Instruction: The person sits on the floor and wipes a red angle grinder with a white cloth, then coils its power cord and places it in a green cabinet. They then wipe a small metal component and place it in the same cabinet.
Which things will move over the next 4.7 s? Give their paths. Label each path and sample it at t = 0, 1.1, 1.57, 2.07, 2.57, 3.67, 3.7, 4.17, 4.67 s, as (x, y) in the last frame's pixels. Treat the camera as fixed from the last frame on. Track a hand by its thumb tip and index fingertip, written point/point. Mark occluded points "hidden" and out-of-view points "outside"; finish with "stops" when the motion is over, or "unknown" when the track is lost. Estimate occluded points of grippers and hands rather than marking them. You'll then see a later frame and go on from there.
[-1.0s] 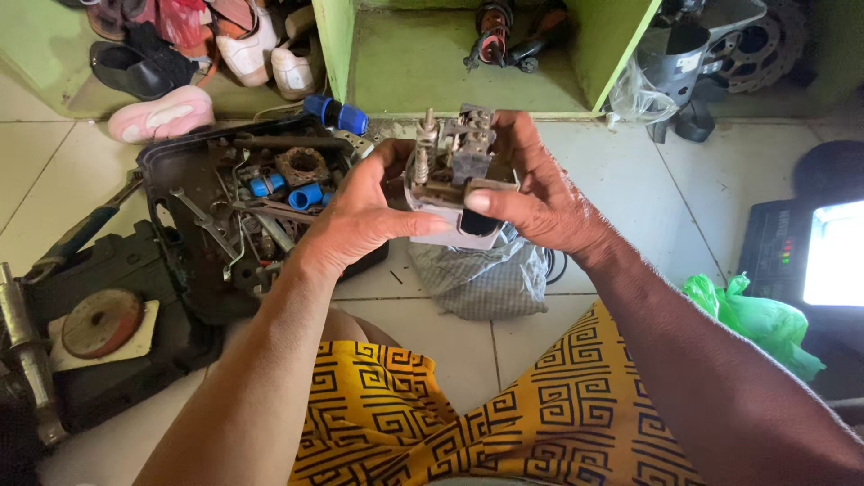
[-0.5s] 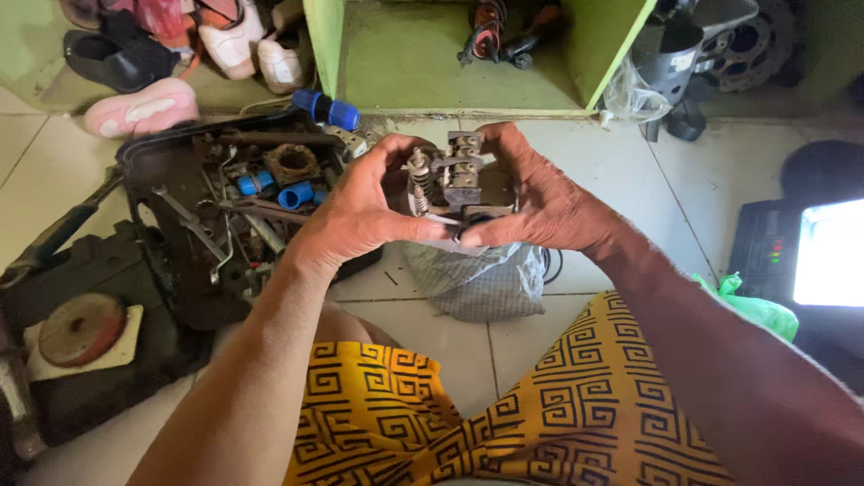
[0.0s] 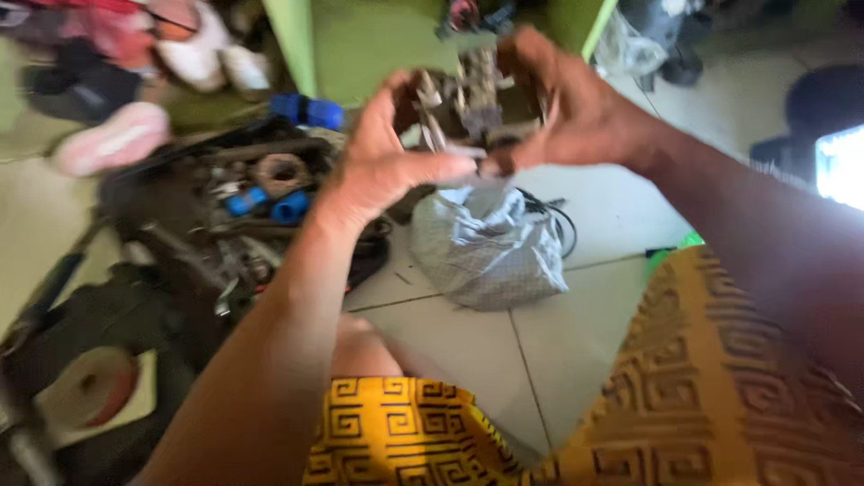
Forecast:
small metal switch box with exposed terminals: (471, 115) (491, 43) outside (480, 62) (480, 74) hidden hidden (488, 50) (451, 38)
left hand: (461, 166)/(442, 74) (507, 246)/(498, 207) (503, 236)/(497, 201) (499, 252)/(491, 216) (504, 258)/(496, 222) (422, 67)/(416, 78) (423, 60)/(417, 72) (459, 3)/(482, 34) outside/(446, 11)
right hand: (494, 173)/(480, 66) (499, 86)/(511, 8) (484, 39)/outside (486, 98)/(484, 33) (492, 114)/(487, 44) unknown

